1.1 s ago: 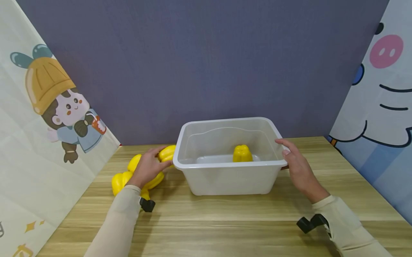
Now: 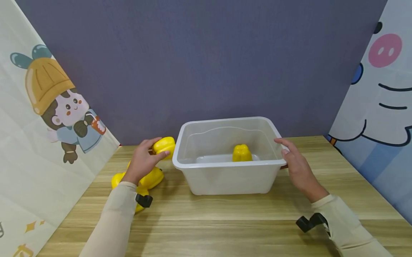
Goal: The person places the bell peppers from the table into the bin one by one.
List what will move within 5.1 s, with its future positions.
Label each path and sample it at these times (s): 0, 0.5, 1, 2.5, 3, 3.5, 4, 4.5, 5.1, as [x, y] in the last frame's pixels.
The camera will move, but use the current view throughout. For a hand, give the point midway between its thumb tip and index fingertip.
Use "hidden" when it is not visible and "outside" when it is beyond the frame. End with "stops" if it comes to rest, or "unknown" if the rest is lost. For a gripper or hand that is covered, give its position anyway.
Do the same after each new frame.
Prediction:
yellow bell pepper: [164, 147] [164, 145] [164, 143] [170, 131] [177, 127] [184, 126] [194, 126] [200, 127] [202, 125]
left hand: [166, 145] [165, 143] [164, 139] [170, 127] [178, 124] [186, 123] [197, 122] [204, 122] [204, 120]

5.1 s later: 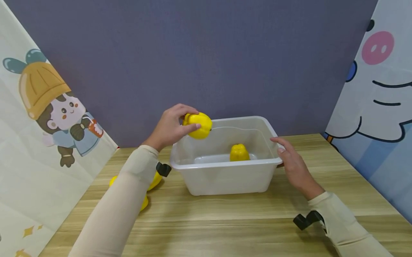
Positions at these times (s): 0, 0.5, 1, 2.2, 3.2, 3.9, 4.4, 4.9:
yellow bell pepper: [198, 126] [199, 128] [206, 126] [217, 130] [221, 157] hidden hidden hidden
left hand: [200, 120] [202, 122] [210, 120] [223, 124] [226, 123] [220, 123] [205, 126] [187, 119]

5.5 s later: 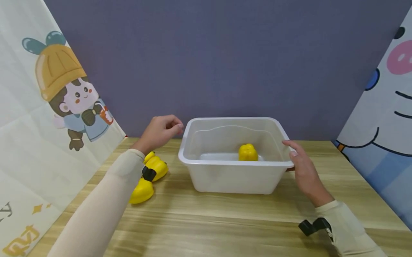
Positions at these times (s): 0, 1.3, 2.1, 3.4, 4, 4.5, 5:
yellow bell pepper: [141, 191] [141, 191] [141, 191] [141, 191] [131, 198] stops
left hand: [183, 128] [166, 153] [150, 165] [142, 181] [143, 188] stops
right hand: [292, 147] [291, 146] [292, 156] stops

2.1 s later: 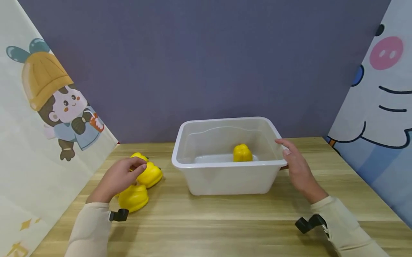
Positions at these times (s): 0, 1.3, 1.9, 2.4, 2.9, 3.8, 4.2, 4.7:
yellow bell pepper: [133, 198] [133, 198] [134, 197] [134, 198] [136, 199] [143, 197] stops
left hand: [147, 167] [140, 184] [143, 191] [143, 192] [143, 191] [144, 193] [145, 190] [145, 189]

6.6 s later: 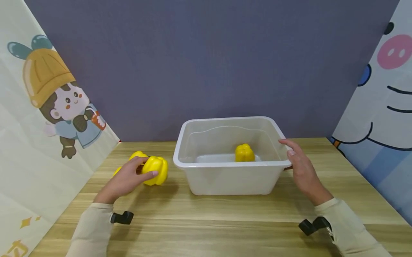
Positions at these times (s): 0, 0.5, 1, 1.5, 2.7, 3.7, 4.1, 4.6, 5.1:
yellow bell pepper: [154, 171] [156, 170] [155, 166] [157, 157] [159, 141] [173, 134] [178, 134] [181, 134] [185, 133]
left hand: [155, 168] [155, 168] [155, 163] [155, 154] [156, 137] [172, 130] [177, 130] [181, 129] [186, 129]

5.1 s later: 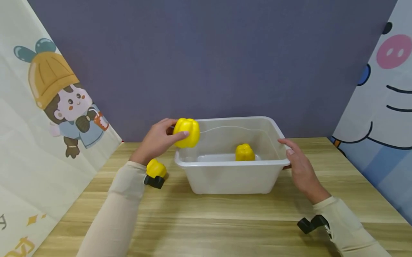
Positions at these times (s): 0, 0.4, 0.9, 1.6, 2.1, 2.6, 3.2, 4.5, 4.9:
yellow bell pepper: [186, 133] [192, 133] [198, 132] [200, 129] [202, 130] [206, 129] [215, 129] [221, 141] [217, 158]
left hand: [187, 129] [193, 130] [200, 128] [202, 125] [205, 127] [209, 127] [220, 129] [224, 140] [226, 137]

